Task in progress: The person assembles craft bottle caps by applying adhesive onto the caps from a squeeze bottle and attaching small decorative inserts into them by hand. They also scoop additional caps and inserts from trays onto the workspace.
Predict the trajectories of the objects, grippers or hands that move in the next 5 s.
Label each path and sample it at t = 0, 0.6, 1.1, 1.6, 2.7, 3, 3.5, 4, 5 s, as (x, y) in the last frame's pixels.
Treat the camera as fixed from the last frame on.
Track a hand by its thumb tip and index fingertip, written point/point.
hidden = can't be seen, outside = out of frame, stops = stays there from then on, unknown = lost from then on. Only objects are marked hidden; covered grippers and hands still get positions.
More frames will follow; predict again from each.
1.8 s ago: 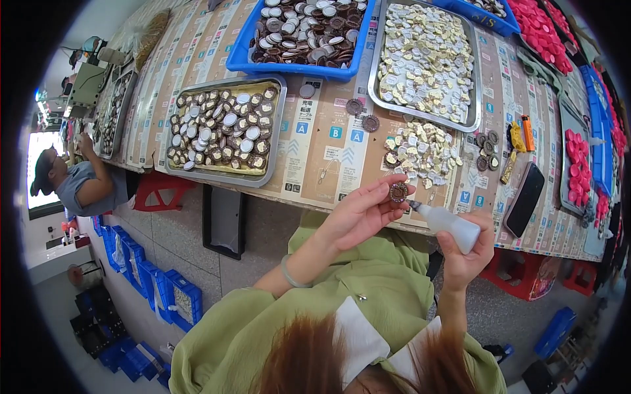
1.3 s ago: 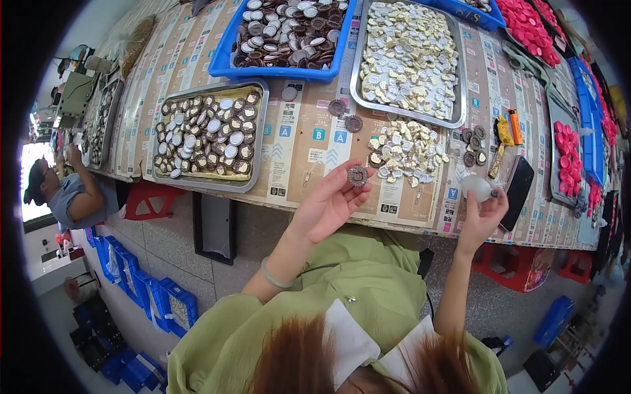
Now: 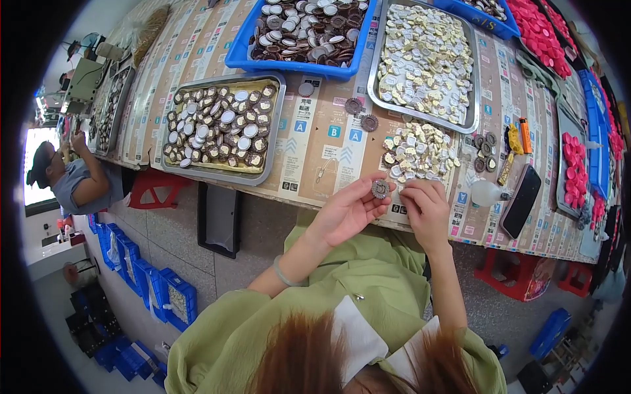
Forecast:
brown bottle cap: (381, 188) (391, 196) (391, 205) (389, 207) hidden hidden hidden hidden hidden
small gold insert: (400, 193) (391, 196) (391, 203) (389, 205) hidden hidden hidden hidden hidden
handful of brown and white caps: hidden hidden hidden hidden hidden hidden (319, 12) (332, 5) (336, 117)
left hand: (366, 183)/(382, 175) (379, 192)/(396, 186) (390, 207)/(400, 198) (386, 205)/(396, 199) outside outside outside outside (324, 109)/(321, 101)
right hand: (408, 197)/(410, 193) (397, 209)/(397, 200) (425, 206)/(421, 196) (433, 205)/(427, 199) (413, 166)/(418, 149) (330, 39)/(353, 23) (313, 1)/outside outside (344, 109)/(346, 102)

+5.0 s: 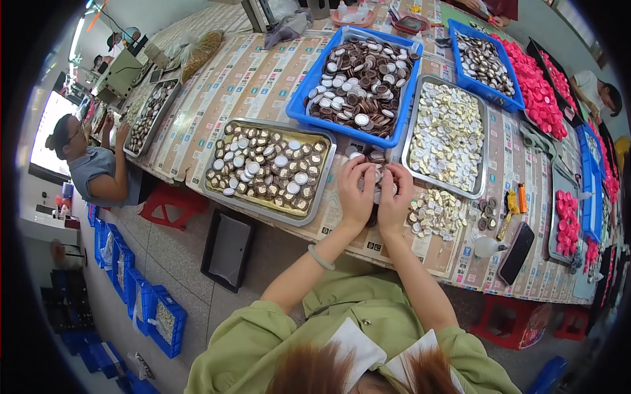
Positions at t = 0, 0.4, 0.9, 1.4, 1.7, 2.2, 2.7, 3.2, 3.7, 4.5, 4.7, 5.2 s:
white plastic glue bottle: (486, 246) (486, 246) (486, 246) (465, 259) (450, 252) (469, 269) (461, 271) (461, 270) (488, 245) stops
handful of brown and white caps: (375, 179) (372, 182) (386, 189) stops
brown bottle cap: hidden (369, 228) (368, 230) (417, 245) (426, 250) (422, 244) (423, 247) (422, 249) (416, 245) (407, 241) (410, 243) (412, 245)
left hand: (373, 173)/(371, 165) (355, 178)/(355, 164) (368, 234)/(366, 221) (417, 247)/(420, 237) (416, 246)/(426, 237) (410, 239)/(423, 232) (412, 241)/(424, 236) (411, 243)/(424, 238) unknown
right hand: (388, 175)/(390, 169) (387, 188)/(395, 170) (466, 258)/(485, 250) (467, 255)/(474, 238) (449, 260)/(458, 238) (460, 278)/(480, 263) (450, 279)/(470, 265) (451, 276)/(471, 266) (485, 249)/(499, 245) (446, 251)/(447, 247) (443, 249)/(446, 243) (435, 252)/(438, 246)

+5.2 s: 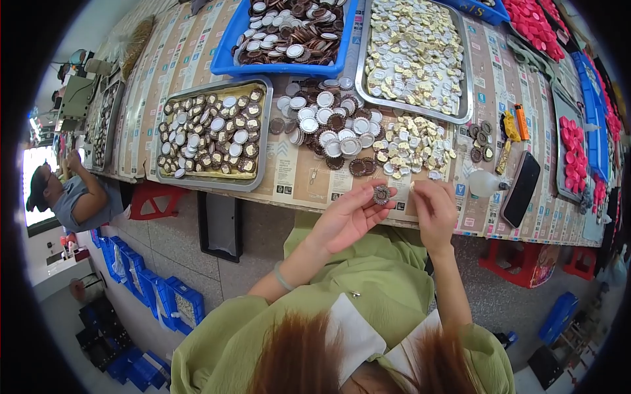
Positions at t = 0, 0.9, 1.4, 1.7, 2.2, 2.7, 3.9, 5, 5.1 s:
white plastic glue bottle: (484, 183) (484, 183) (484, 183) (484, 183) (484, 183) (484, 183) (425, 212) (439, 206) (445, 205)
brown bottle cap: (382, 194) (395, 204) (391, 209) (390, 211) (387, 209) hidden hidden hidden hidden
small gold insert: (411, 189) (394, 202) (391, 207) (390, 209) (387, 207) hidden hidden hidden hidden
brown bottle cap: hidden hidden hidden hidden hidden hidden (403, 178) (398, 194) (390, 190)
left hand: (368, 190)/(383, 181) (380, 203)/(396, 194) (387, 212)/(396, 200) (386, 210)/(395, 200) (378, 205)/(385, 194) (294, 145)/(279, 122) (398, 194)/(398, 171) (386, 187)/(406, 178) (377, 181)/(396, 174)
right hand: (416, 198)/(419, 190) (399, 215)/(398, 207) (402, 216)/(407, 205) (406, 216)/(407, 205) (403, 218)/(403, 209) (471, 215)/(490, 208) (415, 227)/(419, 189) (433, 214)/(439, 185) (440, 217)/(447, 189)

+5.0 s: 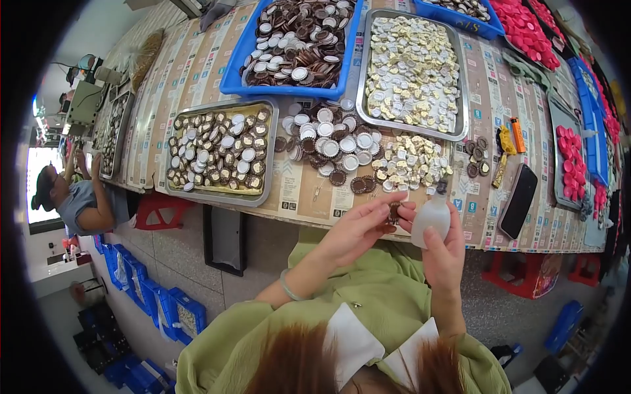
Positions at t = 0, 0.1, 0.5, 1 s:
white plastic glue bottle: (432, 220) (438, 219) (452, 226) (437, 223)
left hand: (384, 204)/(402, 194) (375, 198)/(393, 191) (373, 201)/(389, 194) (390, 211)/(404, 196)
right hand: (427, 227)/(433, 200) (433, 230)/(440, 204) (444, 236)/(460, 221) (444, 232)/(445, 210)

